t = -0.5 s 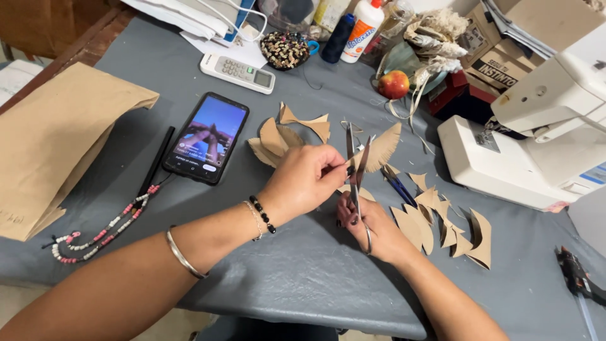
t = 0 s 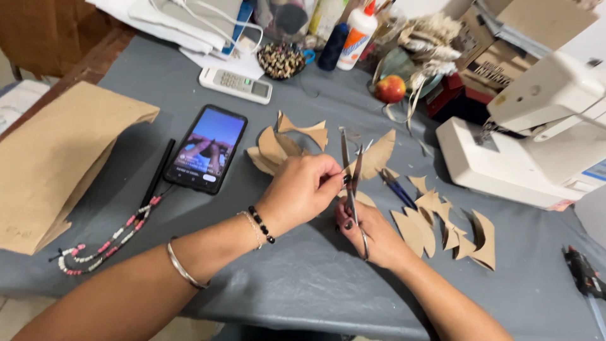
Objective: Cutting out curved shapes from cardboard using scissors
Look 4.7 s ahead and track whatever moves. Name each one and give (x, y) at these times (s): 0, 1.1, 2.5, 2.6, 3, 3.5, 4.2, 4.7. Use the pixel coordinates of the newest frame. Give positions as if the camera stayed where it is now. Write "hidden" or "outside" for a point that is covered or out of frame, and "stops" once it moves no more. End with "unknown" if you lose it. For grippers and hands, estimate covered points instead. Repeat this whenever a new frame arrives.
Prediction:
fringed leaf-shaped cardboard piece: (377, 155) (373, 147) (378, 146) (378, 146) (372, 146) (376, 143) (375, 146) (368, 141)

